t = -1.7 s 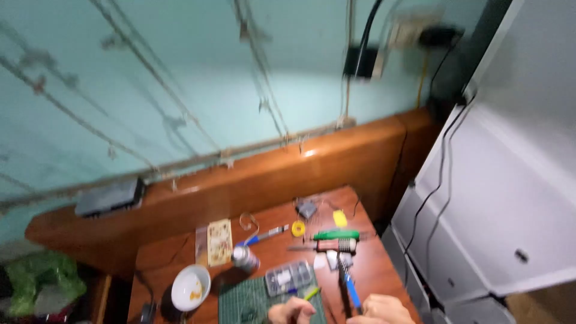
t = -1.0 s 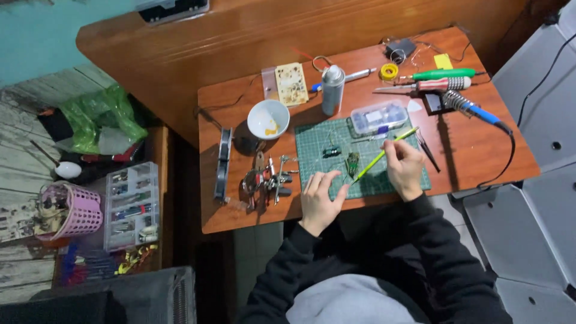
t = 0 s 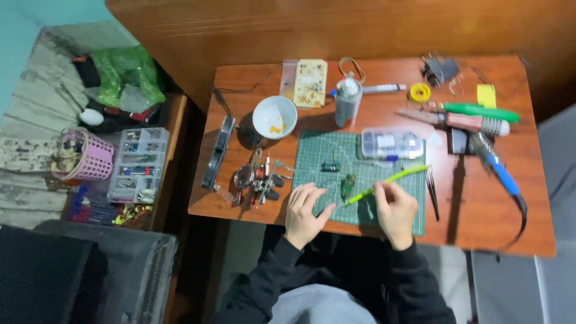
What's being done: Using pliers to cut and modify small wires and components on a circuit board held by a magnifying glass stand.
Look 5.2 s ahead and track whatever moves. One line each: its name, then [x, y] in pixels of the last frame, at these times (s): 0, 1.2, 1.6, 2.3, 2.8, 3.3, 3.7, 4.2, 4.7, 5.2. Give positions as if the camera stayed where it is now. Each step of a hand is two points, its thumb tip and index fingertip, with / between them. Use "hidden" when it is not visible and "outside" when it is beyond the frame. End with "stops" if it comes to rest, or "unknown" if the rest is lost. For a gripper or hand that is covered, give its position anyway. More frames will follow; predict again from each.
small green circuit board: [347, 186] [345, 189] [347, 161] [331, 151] stops
magnifying glass stand with clips: [266, 184] [266, 184] [266, 184] [266, 184] [266, 184] [264, 183] [267, 182] [301, 196] [313, 192] [316, 189]
left hand: [335, 205]/[325, 192] [322, 204]/[322, 197] [322, 209]/[316, 205] [313, 211]/[310, 206] [253, 214]/[245, 208] [248, 194]/[251, 186] [260, 185]/[262, 187] [295, 194]/[296, 186] [310, 189]/[306, 181] [309, 190]/[307, 185]
right hand: [377, 185]/[375, 190] [349, 181]/[357, 179] [356, 155]/[358, 154] [340, 145]/[343, 147] [302, 168]/[305, 163] [275, 168]/[281, 162] [277, 172]/[278, 165] [319, 192]/[315, 184] [334, 198]/[335, 186] [335, 207]/[339, 190]

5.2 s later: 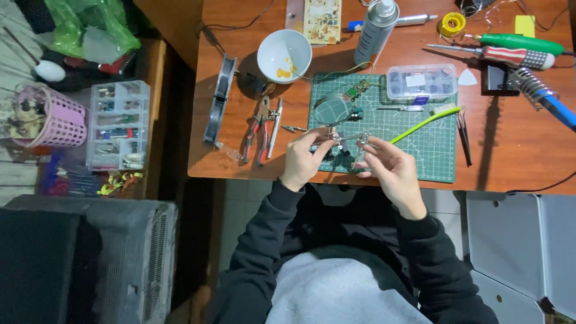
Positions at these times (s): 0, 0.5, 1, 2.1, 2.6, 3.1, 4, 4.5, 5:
magnifying glass stand with clips: [340, 139] [336, 136] [270, 152] [241, 160] [251, 153] [315, 141] [334, 139] [339, 142] [354, 141]
red and black pliers: [259, 125] [259, 125] [259, 125] [265, 129] [312, 138] [382, 164] [415, 182] [405, 184] [404, 166]
left hand: [336, 139]/[333, 133] [335, 135]/[332, 131] [270, 156]/[264, 153] [243, 163]/[233, 155] [256, 154]/[245, 143] [316, 141]/[311, 132] [333, 142]/[332, 138] [341, 143]/[339, 135] [352, 146]/[353, 126]
right hand: [366, 156]/[368, 138] [316, 192]/[314, 189] [338, 142]/[327, 137] [286, 151]/[276, 144] [316, 162]/[319, 131] [354, 191]/[354, 169] [396, 209]/[410, 184] [400, 205]/[397, 201] [427, 178]/[414, 163]

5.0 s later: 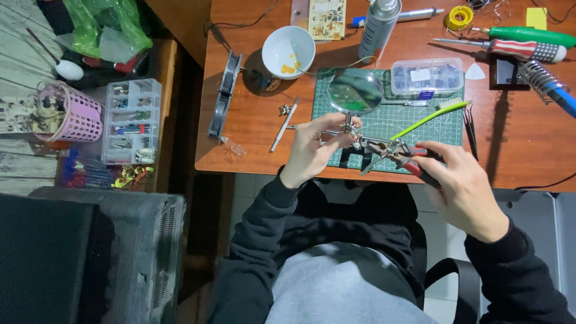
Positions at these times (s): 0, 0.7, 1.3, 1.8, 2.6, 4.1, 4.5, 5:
magnifying glass stand with clips: [353, 134] [342, 141] [342, 153] [342, 153] [339, 151] [343, 152] stops
red and black pliers: [402, 159] [384, 161] [381, 166] [382, 162] [382, 162] [384, 163] [388, 167] [391, 166]
left hand: [351, 140]/[351, 120] [335, 143]/[339, 133] [339, 155]/[345, 143] [333, 153]/[339, 143] [333, 145]/[326, 147] [337, 146]/[345, 144] [341, 146]/[345, 142] [341, 147]/[340, 140]
right hand: [427, 173]/[414, 157] [411, 178]/[392, 159] [409, 182]/[391, 164] [404, 176]/[389, 160] [401, 178]/[387, 159] [386, 177]/[404, 178] [387, 173]/[390, 185] [389, 169]/[388, 182]

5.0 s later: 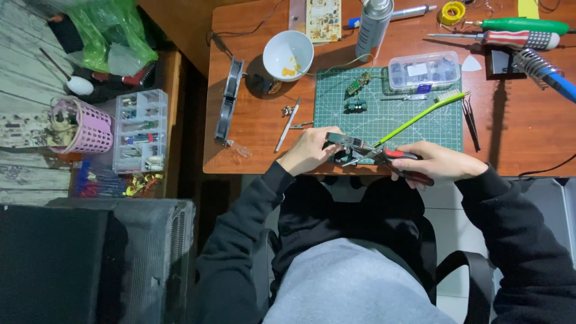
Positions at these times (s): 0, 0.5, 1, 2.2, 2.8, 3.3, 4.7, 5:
magnifying glass stand with clips: [347, 149] [346, 142] [344, 135] [341, 141] [343, 137] stops
red and black pliers: [392, 159] [396, 163] [406, 151] [402, 150] [398, 164] [385, 144] [359, 124] [357, 121]
left hand: [343, 144]/[342, 137] [348, 147]/[352, 137] [351, 141]/[353, 134] [353, 170]/[348, 159] [364, 171]/[350, 177] [361, 176]/[348, 182] [355, 177]/[344, 183] [353, 176]/[341, 181]
right hand: [392, 163]/[391, 176] [393, 168]/[397, 181] [402, 163]/[400, 167] [397, 163]/[392, 163] [390, 174]/[387, 174] [371, 160]/[381, 163] [344, 150]/[362, 147] [343, 149]/[359, 146]

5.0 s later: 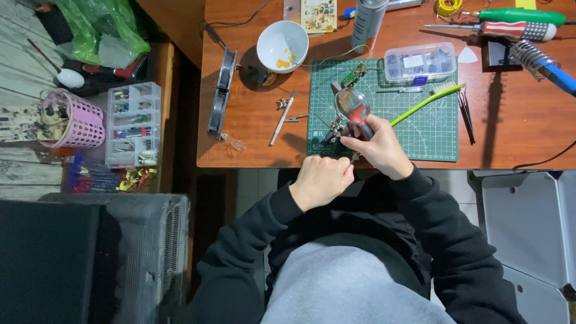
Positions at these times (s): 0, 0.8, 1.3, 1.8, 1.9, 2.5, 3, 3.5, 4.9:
red and black pliers: [354, 112] [364, 122] [361, 128] [385, 135] [386, 137] [404, 151] [403, 147] [391, 133] [399, 170]
left hand: [350, 168]/[338, 174] [351, 169]/[334, 177] [335, 179]/[325, 171] [340, 149]/[341, 113] [346, 142]/[339, 117] [335, 138]/[328, 116] [375, 174]/[354, 125] [371, 165]/[353, 129] [365, 171]/[353, 126]
right hand: [340, 141]/[355, 137] [351, 134]/[358, 138] [353, 138]/[357, 140] [376, 147]/[378, 149] [378, 149]/[380, 152] [394, 165]/[397, 166] [392, 161]/[397, 164] [381, 147]/[386, 149] [388, 183]/[388, 183]

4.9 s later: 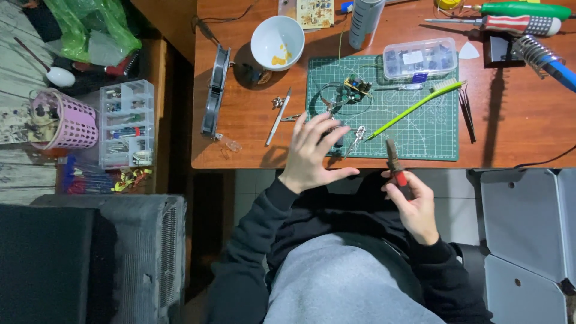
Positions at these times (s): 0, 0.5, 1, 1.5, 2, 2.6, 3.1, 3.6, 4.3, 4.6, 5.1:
magnifying glass stand with clips: [331, 121] [334, 120] [332, 123] [331, 125] [332, 126] [331, 124] [333, 124] [340, 121] [346, 121] stops
red and black pliers: [397, 170] [375, 176] [370, 171] [409, 147] [394, 127] [380, 127] [379, 132] [382, 131] [384, 136] stops
left hand: [362, 173]/[350, 127] [368, 167]/[357, 139] [356, 147]/[340, 155] [355, 146]/[347, 147] [361, 150]/[359, 137] [362, 148]/[361, 140] [358, 149]/[365, 140] [361, 153]/[366, 130] [366, 151]/[366, 152] [364, 149]/[367, 151] [371, 154]/[366, 151]
right hand: [387, 183]/[386, 183] [366, 188]/[370, 180] [362, 184]/[371, 177] [417, 161]/[423, 148] [433, 126]/[413, 121] [407, 123]/[401, 115] [400, 116]/[409, 124] [406, 114]/[422, 128] [410, 125]/[420, 125] [413, 119]/[425, 124] [413, 120]/[429, 132]

